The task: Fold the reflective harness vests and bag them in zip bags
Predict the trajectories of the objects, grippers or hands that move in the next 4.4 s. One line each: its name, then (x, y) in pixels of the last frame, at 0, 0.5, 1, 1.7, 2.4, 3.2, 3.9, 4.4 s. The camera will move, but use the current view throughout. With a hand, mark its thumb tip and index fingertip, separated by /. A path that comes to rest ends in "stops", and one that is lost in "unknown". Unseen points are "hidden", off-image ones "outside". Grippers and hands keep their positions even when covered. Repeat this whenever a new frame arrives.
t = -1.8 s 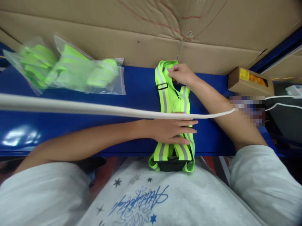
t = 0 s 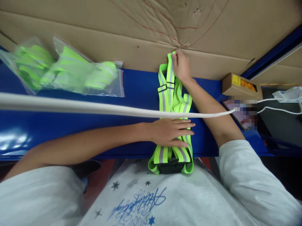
neon green reflective harness vest: (173, 110) (173, 109) (174, 112) (172, 111) (171, 106) (170, 100) (169, 99) (167, 99)
left hand: (186, 147)/(194, 134) (186, 147)/(193, 134) (189, 140)/(198, 130) (188, 133)/(192, 128) (185, 118)/(190, 114) (185, 114)/(188, 112) (184, 114)/(189, 111) (179, 119)/(188, 110)
right hand: (173, 52)/(172, 57) (172, 60)/(173, 60) (178, 70)/(182, 75) (174, 87)/(176, 84) (177, 159)/(174, 146) (173, 145)/(171, 128) (175, 134)/(174, 130) (174, 123)/(166, 118)

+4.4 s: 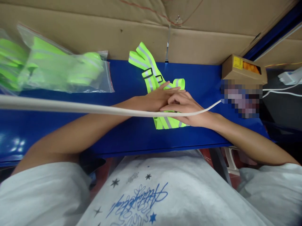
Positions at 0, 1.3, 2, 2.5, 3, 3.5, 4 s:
neon green reflective harness vest: (160, 91) (155, 97) (146, 101) (150, 102) (160, 110) (159, 109) (161, 112)
left hand: (176, 112)/(185, 102) (169, 105)/(172, 103) (163, 104)/(165, 101) (168, 107)/(172, 105) (172, 125)/(187, 120) (179, 119)/(191, 115) (166, 97)/(170, 90)
right hand: (168, 117)/(160, 113) (170, 120)/(167, 122) (159, 114)/(153, 114) (162, 134)/(157, 122) (167, 129)/(159, 127) (166, 144)/(162, 120) (168, 133)/(164, 117)

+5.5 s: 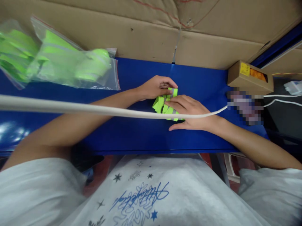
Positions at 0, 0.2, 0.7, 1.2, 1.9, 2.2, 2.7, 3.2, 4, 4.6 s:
neon green reflective harness vest: (166, 105) (167, 103) (177, 94) (173, 97) (163, 95) (163, 96) (171, 96) (172, 90) (173, 90) (166, 87)
empty clear zip bag: (89, 70) (89, 70) (89, 70) (89, 70) (89, 70) (89, 70) (89, 70) (91, 71) (131, 72) (131, 72)
left hand: (176, 94)/(177, 89) (176, 90)/(176, 88) (175, 86)/(175, 83) (162, 101)/(156, 94) (174, 101)/(164, 91) (172, 100)/(163, 90) (176, 99)/(168, 76) (132, 67)/(111, 63) (167, 99)/(161, 95) (163, 80)/(175, 94)
right hand: (169, 129)/(164, 105) (170, 116)/(166, 101) (173, 86)/(171, 89) (173, 87)/(168, 88) (166, 96)/(164, 88) (166, 91)/(166, 92) (171, 91)/(168, 88) (173, 83)/(173, 83) (176, 77)/(170, 85) (164, 99)/(165, 81)

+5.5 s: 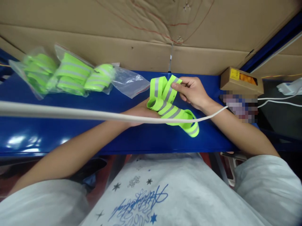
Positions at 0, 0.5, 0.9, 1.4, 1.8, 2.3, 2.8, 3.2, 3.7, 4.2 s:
neon green reflective harness vest: (168, 105) (168, 98) (163, 103) (155, 103) (161, 96) (163, 100) (163, 101) (164, 97) (164, 92) (164, 95)
left hand: (164, 120)/(170, 103) (162, 99)/(149, 79) (160, 114)/(165, 94) (166, 109)/(160, 83) (168, 125)/(176, 107) (164, 117)/(162, 112) (164, 127)/(168, 111) (160, 114)/(164, 107) (161, 112)/(163, 91) (167, 114)/(163, 98)
right hand: (170, 83)/(175, 91) (179, 63)/(170, 71) (170, 106)/(171, 103) (162, 128)/(161, 122) (174, 112)/(172, 109) (172, 123)/(170, 114) (174, 123)/(172, 115) (178, 114)/(172, 105) (184, 98)/(174, 90) (178, 103)/(167, 96)

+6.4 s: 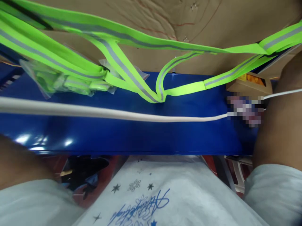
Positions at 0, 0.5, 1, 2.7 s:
neon green reflective harness vest: hidden hidden (175, 61) (184, 74)

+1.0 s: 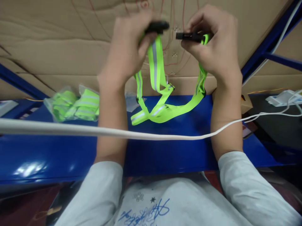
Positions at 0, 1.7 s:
neon green reflective harness vest: (164, 91) (173, 99)
left hand: (172, 42)/(174, 30) (166, 72)/(167, 64)
right hand: (186, 45)/(182, 36) (180, 67)/(184, 65)

